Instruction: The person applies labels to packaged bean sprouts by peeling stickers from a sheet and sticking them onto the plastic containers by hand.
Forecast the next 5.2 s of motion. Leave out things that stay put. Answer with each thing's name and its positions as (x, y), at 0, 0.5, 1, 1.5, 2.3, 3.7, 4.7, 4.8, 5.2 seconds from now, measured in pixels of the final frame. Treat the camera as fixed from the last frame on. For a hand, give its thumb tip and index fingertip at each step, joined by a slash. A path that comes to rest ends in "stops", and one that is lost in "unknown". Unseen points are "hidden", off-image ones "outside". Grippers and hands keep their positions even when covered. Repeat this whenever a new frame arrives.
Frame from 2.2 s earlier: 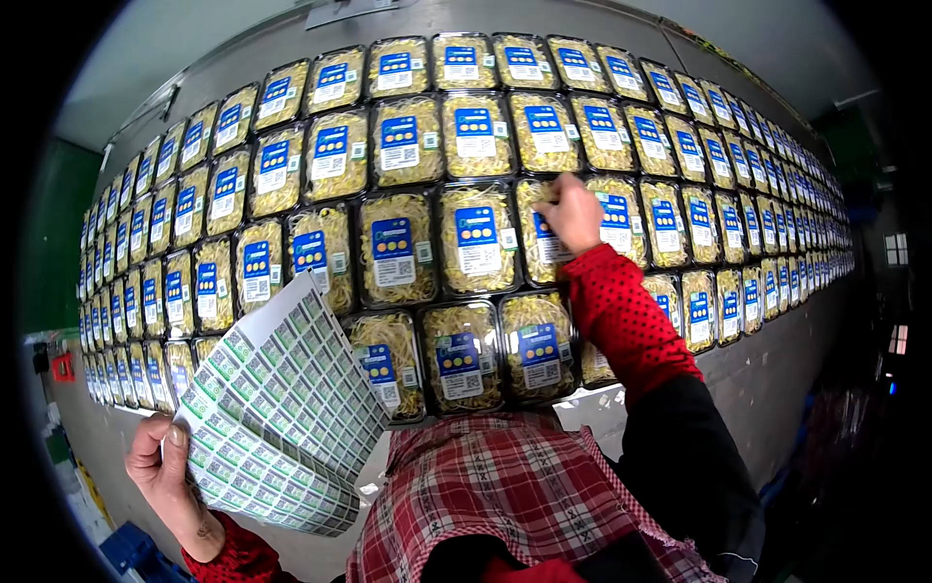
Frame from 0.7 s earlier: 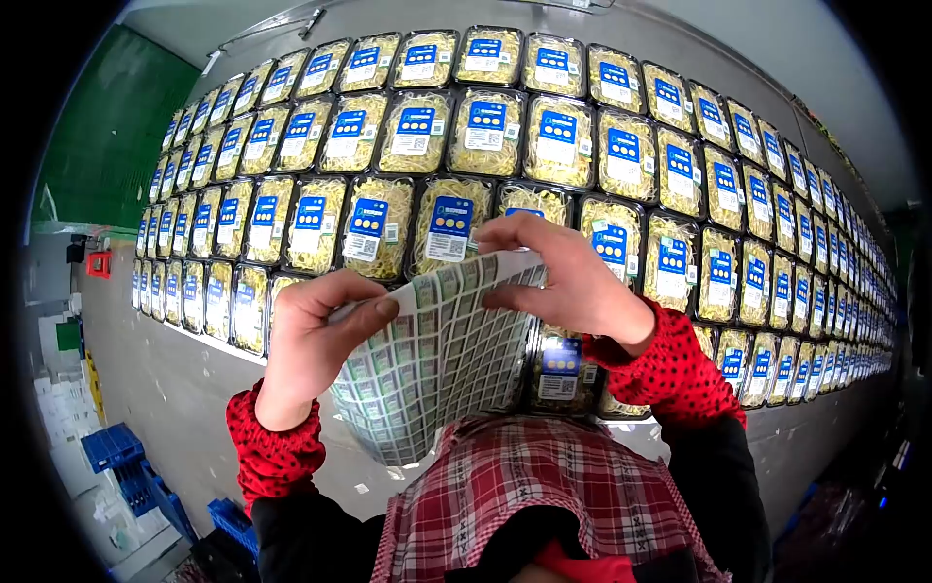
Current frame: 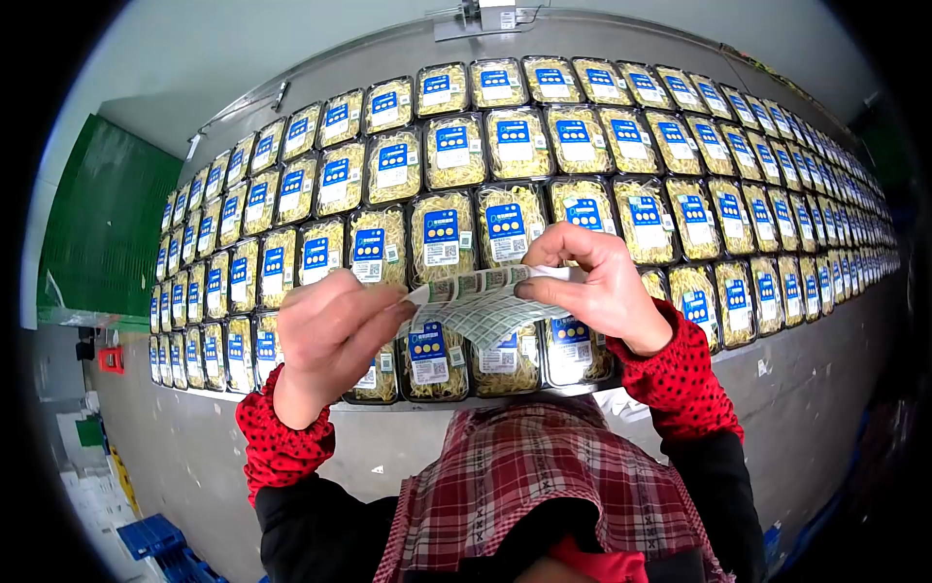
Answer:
sheet of green and white stickers: (484, 303) (486, 442) (386, 462) (197, 366) (202, 312) (211, 311) (195, 327) (196, 328) (188, 330)
left hand: (403, 304)/(394, 290) (404, 433)/(404, 439) (343, 466)/(340, 470) (190, 375)/(176, 368) (201, 255)/(205, 259) (170, 293)/(170, 297) (162, 327)/(162, 329) (167, 327)/(167, 327) (147, 318)/(147, 306)
right hand: (527, 290)/(535, 276) (531, 437)/(546, 433) (443, 480)/(458, 475) (223, 377)/(223, 367) (224, 277)/(213, 260) (414, 211)/(433, 203) (311, 242)/(313, 223) (315, 238)/(309, 221) (222, 272)/(222, 247)

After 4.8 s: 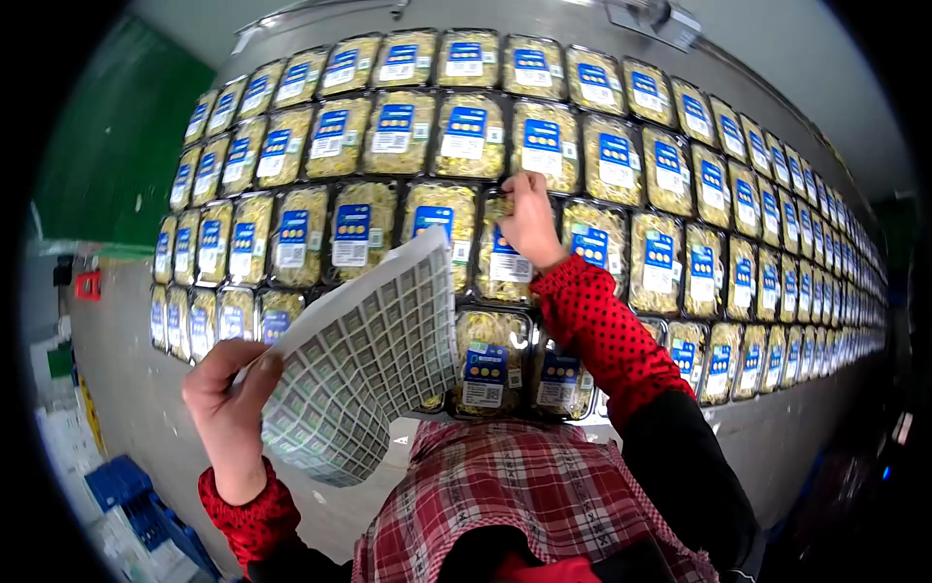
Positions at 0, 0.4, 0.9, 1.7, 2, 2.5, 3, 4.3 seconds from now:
sheet of green and white stickers: (364, 361) (331, 361) (237, 326) (182, 272) (170, 275) (147, 298) (160, 306) (161, 319)
left hand: (273, 356)/(270, 356) (209, 332)/(200, 297) (178, 330)/(188, 338) (123, 288)/(134, 270) (118, 280)/(134, 264) (95, 283)/(102, 263) (107, 303)/(110, 299) (130, 281)/(134, 281)
right hand: (506, 212)/(508, 188) (425, 251)/(415, 197) (310, 241)/(314, 207) (243, 250)/(261, 197) (204, 240)/(221, 149) (200, 246)/(202, 216) (218, 271)/(227, 260) (211, 304)/(208, 297)

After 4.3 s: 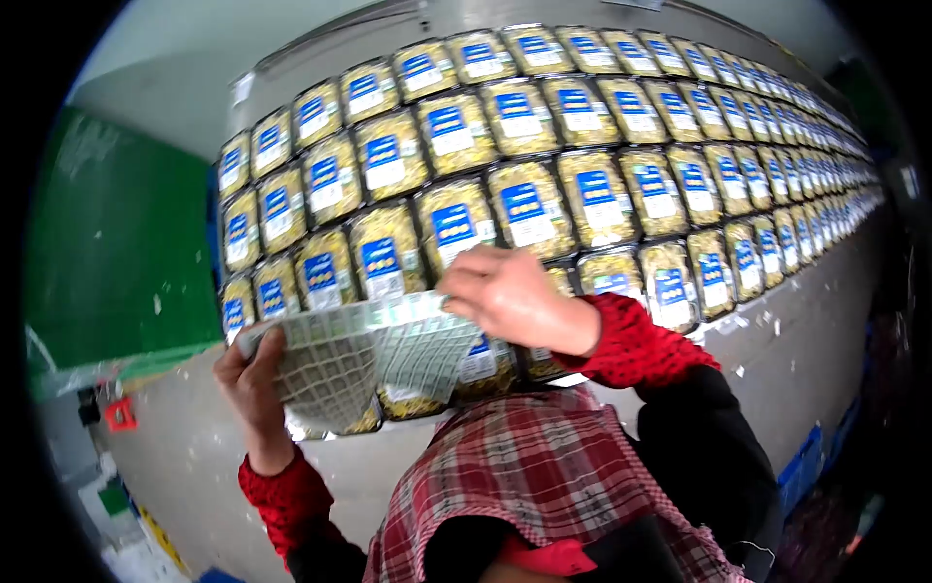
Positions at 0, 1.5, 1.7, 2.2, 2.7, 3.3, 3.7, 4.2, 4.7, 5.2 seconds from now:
sheet of green and white stickers: (364, 357) (326, 379) (311, 383) (266, 397) (252, 407) (229, 412) (216, 400) (213, 400) (202, 409) (191, 422)
left hand: (272, 331)/(276, 330) (236, 392)/(238, 387) (226, 399)/(227, 393) (207, 403)/(210, 400) (206, 403)/(209, 400) (195, 394)/(195, 393) (188, 369)/(194, 372) (167, 385)/(172, 390) (161, 408)/(166, 410) (158, 434)/(161, 434)
right hand: (459, 302)/(457, 292) (441, 207)/(453, 193) (437, 207)/(442, 190) (369, 237)/(365, 219) (327, 272)/(321, 243) (252, 376)/(235, 348) (231, 367)/(219, 363) (306, 263)/(321, 257) (261, 288)/(268, 282) (228, 302)/(228, 286)

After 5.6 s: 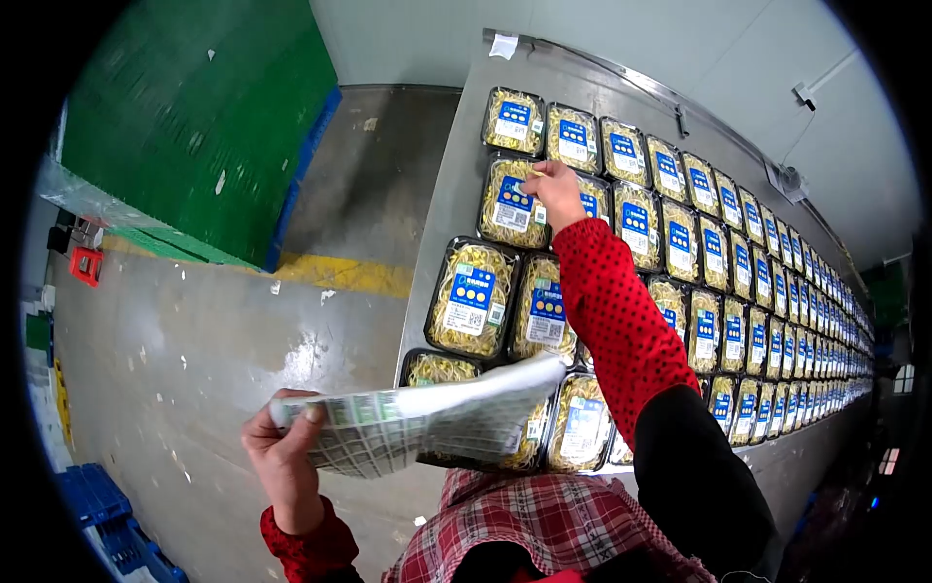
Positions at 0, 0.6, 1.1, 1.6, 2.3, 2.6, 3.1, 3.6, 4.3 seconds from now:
sheet of green and white stickers: (419, 420) (457, 381) (500, 376) (514, 372) (534, 365) (540, 366) (558, 372) (644, 373) (746, 335)
left hand: (315, 406)/(317, 408) (390, 325)/(395, 330) (453, 316)/(449, 311) (482, 293)/(476, 301) (476, 276)/(476, 302) (478, 286)/(480, 307) (501, 292)/(495, 318) (603, 306)/(601, 316) (736, 301)/(733, 292)
right hand: (523, 184)/(532, 169) (482, 214)/(478, 196) (512, 328)/(508, 304) (503, 302)/(505, 286) (570, 191)/(579, 196) (631, 188)/(637, 193) (676, 212)/(683, 214) (716, 227)/(720, 222) (748, 290)/(742, 281)

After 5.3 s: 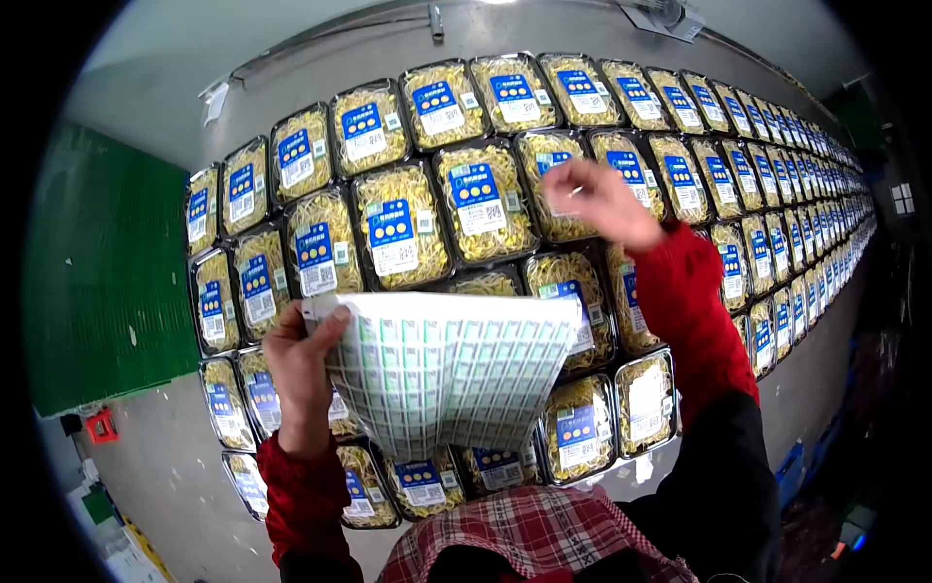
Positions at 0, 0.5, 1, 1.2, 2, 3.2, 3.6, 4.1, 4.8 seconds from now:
sheet of green and white stickers: (444, 367) (451, 369) (452, 367) (444, 365) (452, 361) (479, 348) (485, 341) (479, 330) (456, 295)
left hand: (341, 312)/(334, 308) (323, 329)/(320, 316) (340, 319)/(333, 319) (342, 314)/(336, 312) (366, 301)/(362, 285) (381, 292)/(379, 283) (381, 290)/(379, 285) (372, 292)/(369, 290) (351, 269)/(347, 265)
right hand: (547, 208)/(553, 190) (553, 310)/(557, 310) (541, 314)/(534, 299) (535, 307)/(528, 288) (543, 301)/(548, 293) (696, 153)/(709, 141) (706, 157)/(709, 140) (646, 78)/(640, 56) (523, 173)/(504, 146)

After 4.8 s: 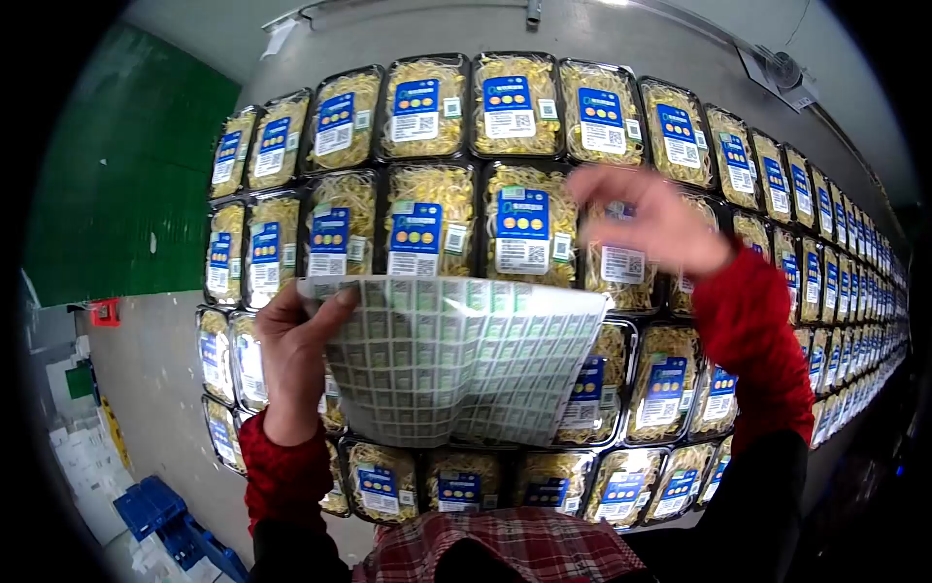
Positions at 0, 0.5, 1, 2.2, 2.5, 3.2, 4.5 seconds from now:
sheet of green and white stickers: (459, 357) (416, 404) (437, 392) (400, 397) (378, 399) (284, 359) (229, 387)
left hand: (346, 294)/(342, 287) (321, 336)/(315, 325) (336, 282)/(333, 285) (323, 321)/(323, 315) (303, 328)/(304, 323) (226, 315)/(233, 312) (182, 314)/(189, 334)
right hand: (586, 235)/(573, 188) (484, 342)/(472, 299) (508, 299)/(503, 302) (547, 71)/(567, 65) (486, 76)/(498, 59) (361, 109)/(363, 89) (304, 101)/(315, 107)

